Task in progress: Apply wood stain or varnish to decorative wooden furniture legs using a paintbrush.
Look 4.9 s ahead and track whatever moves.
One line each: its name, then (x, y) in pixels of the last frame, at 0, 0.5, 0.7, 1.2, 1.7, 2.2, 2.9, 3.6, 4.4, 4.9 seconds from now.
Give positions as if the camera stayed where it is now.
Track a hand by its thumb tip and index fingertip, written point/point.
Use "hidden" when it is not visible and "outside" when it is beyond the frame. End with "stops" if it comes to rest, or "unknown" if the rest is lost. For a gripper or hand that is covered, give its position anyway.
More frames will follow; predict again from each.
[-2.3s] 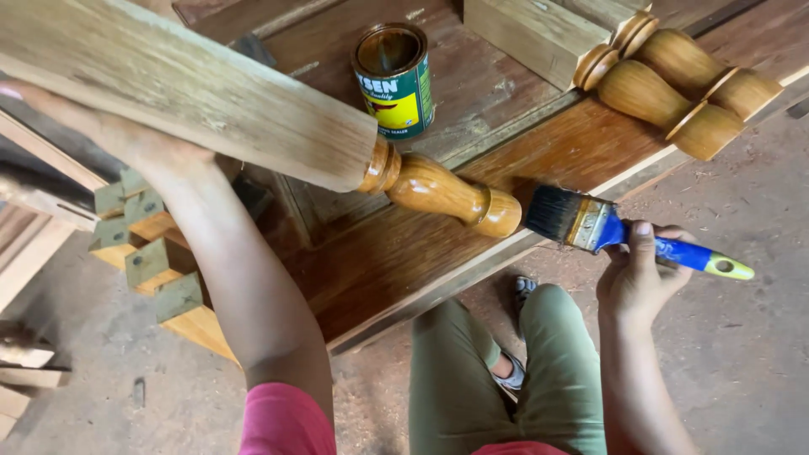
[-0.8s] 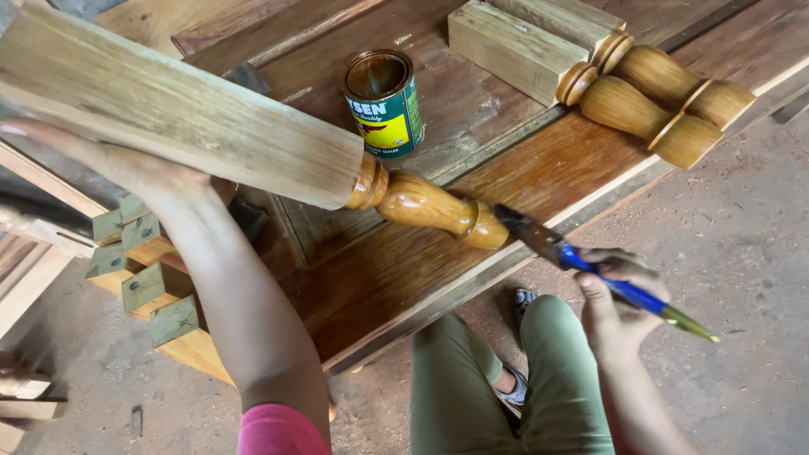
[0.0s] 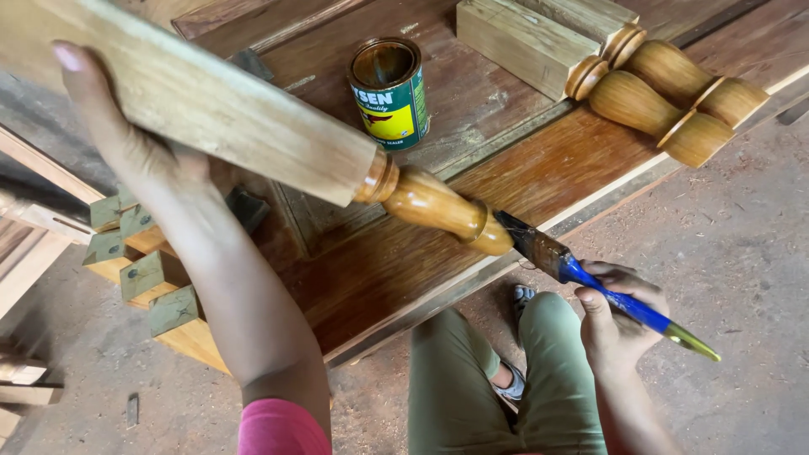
blue-handled paintbrush: (594, 281) (630, 268) (628, 254) (600, 273) (613, 237) (625, 230) (606, 238) (618, 222) (597, 266) (595, 254)
turned wooden leg with varnished foot: (259, 124) (264, 137) (259, 135) (255, 124) (251, 123) (253, 114) (260, 127) (260, 127) (258, 147) (253, 154)
left hand: (70, 72)/(88, 22) (54, 122)/(72, 46) (44, 136)/(60, 50) (42, 118)/(68, 33) (41, 126)/(55, 35) (34, 115)/(46, 11) (42, 114)/(72, 23) (48, 116)/(67, 38) (37, 137)/(43, 61) (31, 153)/(33, 52)
right hand: (581, 291)/(614, 284) (629, 289)/(652, 279) (633, 267)/(648, 258) (572, 276)/(595, 269) (582, 238)/(619, 235) (609, 225)/(630, 226) (609, 232)/(622, 232) (621, 221)/(632, 225) (611, 260)/(616, 263) (604, 245)/(613, 247)

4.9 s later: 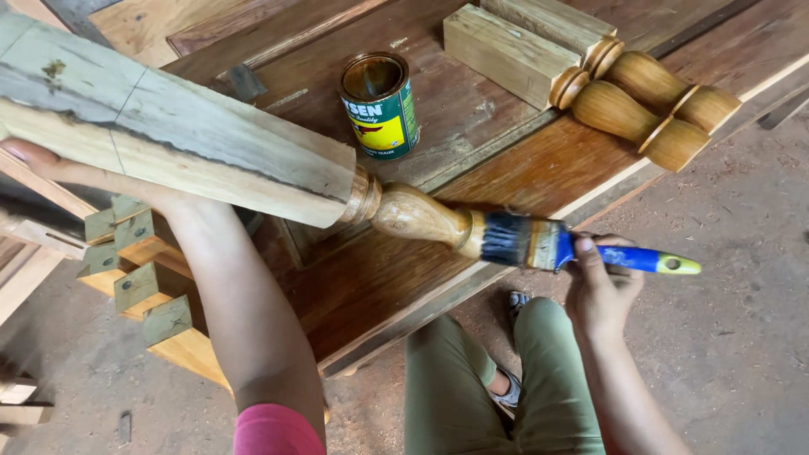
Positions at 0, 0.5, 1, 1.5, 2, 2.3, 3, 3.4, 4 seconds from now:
blue-handled paintbrush: (584, 250) (573, 230) (576, 244) (607, 250) (583, 288) (575, 284) (570, 279) (587, 265) (584, 275)
turned wooden leg with varnished foot: (247, 159) (239, 168) (242, 175) (241, 180) (241, 167) (252, 138) (240, 181) (243, 187) (240, 189)
left hand: (27, 161)/(29, 63) (23, 177)/(27, 82) (75, 161)/(76, 81) (22, 174)/(45, 67) (7, 168)/(49, 71) (7, 129)/(56, 49) (34, 134)/(73, 72) (42, 146)/(68, 88) (39, 143)/(66, 100)
right hand: (592, 241)/(601, 243) (581, 220)/(590, 223) (567, 252)/(582, 243) (592, 261)/(608, 256) (569, 302)/(582, 297) (561, 295)/(580, 288) (564, 294)/(576, 289) (576, 271)/(589, 266) (576, 284)/(588, 278)

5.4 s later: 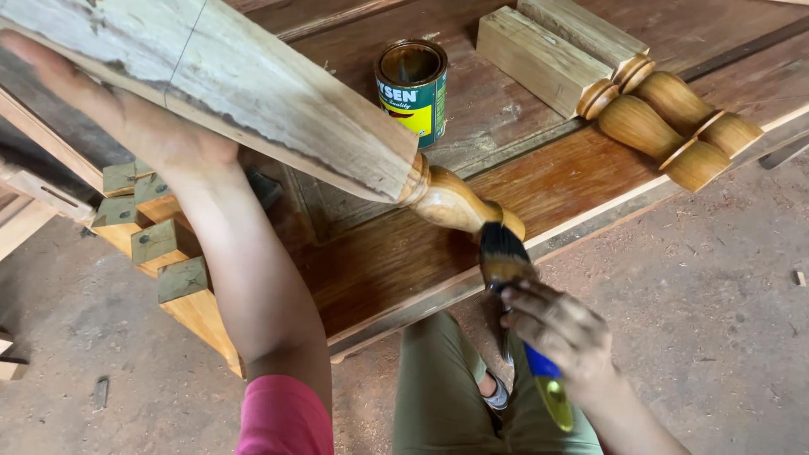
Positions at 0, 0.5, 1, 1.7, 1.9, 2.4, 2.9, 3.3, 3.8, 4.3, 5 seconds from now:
blue-handled paintbrush: (523, 316) (647, 297) (565, 295) (595, 314) (645, 308) (599, 283) (603, 277) (643, 294) (645, 280) (621, 260) (573, 306)
turned wooden leg with varnished foot: (291, 114) (304, 105) (307, 104) (299, 108) (300, 112) (313, 107) (314, 106) (317, 101) (320, 104) (321, 112) (322, 116)
left hand: (50, 95)/(50, 13) (105, 62)/(120, 17) (102, 84)/(123, 8) (92, 71)/outside (83, 57)/outside (149, 34)/(151, 0) (145, 33)/outside (127, 50)/(148, 2) (132, 63)/outside (133, 39)/(157, 12) (149, 29)/(170, 12)
right hand: (508, 323)/(517, 317) (623, 305)/(640, 307) (556, 298)/(571, 300) (584, 317)/(601, 317) (629, 310)/(650, 315) (587, 286)/(608, 287) (594, 281)/(617, 281) (628, 292)/(651, 299) (635, 276)/(660, 281) (604, 262)/(626, 267) (561, 305)/(575, 310)

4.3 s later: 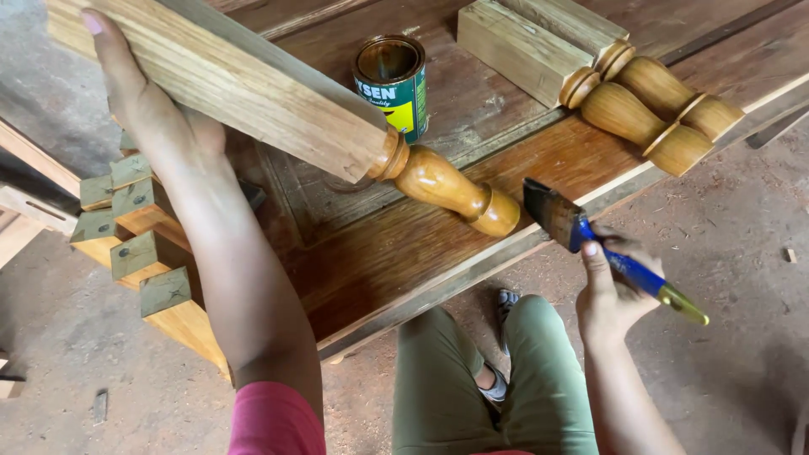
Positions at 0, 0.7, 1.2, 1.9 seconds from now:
blue-handled paintbrush: (604, 246) (559, 295) (614, 244) (587, 280)
left hand: (93, 44)/(121, 15) (107, 33)/(134, 15) (108, 34)/(131, 11) (97, 27)/outside
right hand: (588, 250)/(609, 253) (547, 295)/(561, 298) (590, 245)/(609, 250) (570, 285)/(593, 287)

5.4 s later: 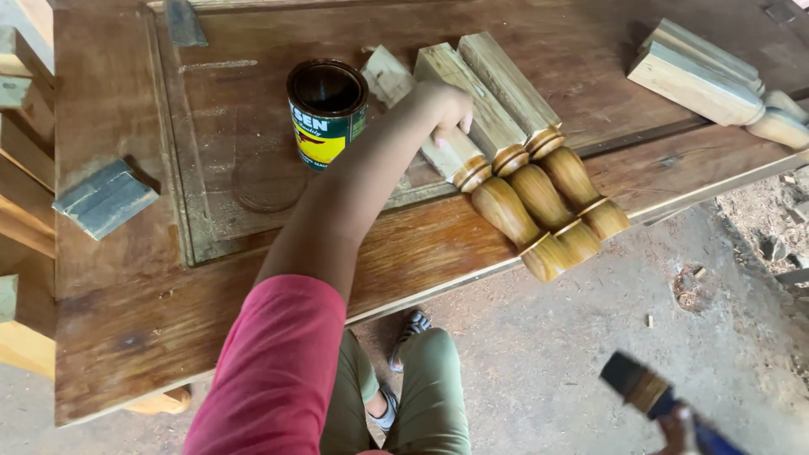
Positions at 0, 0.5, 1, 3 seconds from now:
blue-handled paintbrush: (676, 415) (637, 208) (567, 154) (614, 256)
turned wooden leg with varnished foot: (461, 164) (468, 160) (467, 157) (504, 179)
left hand: (430, 144)/(464, 130) (462, 141)/(477, 115) (467, 142)/(482, 117) outside
right hand: (712, 431)/(718, 439) (619, 212)/(639, 209) (545, 160)/(566, 158) (611, 262)/(611, 256)

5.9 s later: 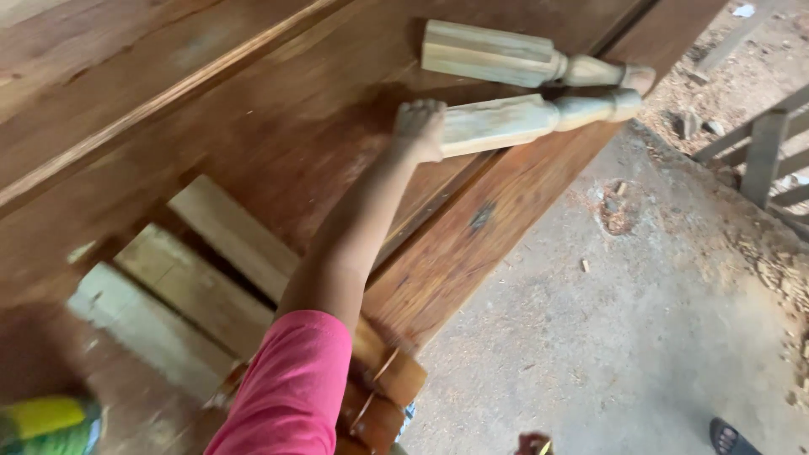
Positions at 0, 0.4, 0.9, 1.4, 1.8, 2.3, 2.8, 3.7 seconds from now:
blue-handled paintbrush: (541, 446) (570, 391) outside outside outside outside outside outside
pale unvarnished turned wooden leg: (525, 119) (574, 134) (652, 312) outside outside outside outside outside
left hand: (435, 159)/(438, 112) (464, 132)/(482, 87) (475, 282)/(554, 267) outside outside outside outside (158, 440)/(138, 374)
right hand: (524, 421)/(531, 420) (561, 371)/(563, 357) (546, 452)/(550, 432) outside outside outside outside outside

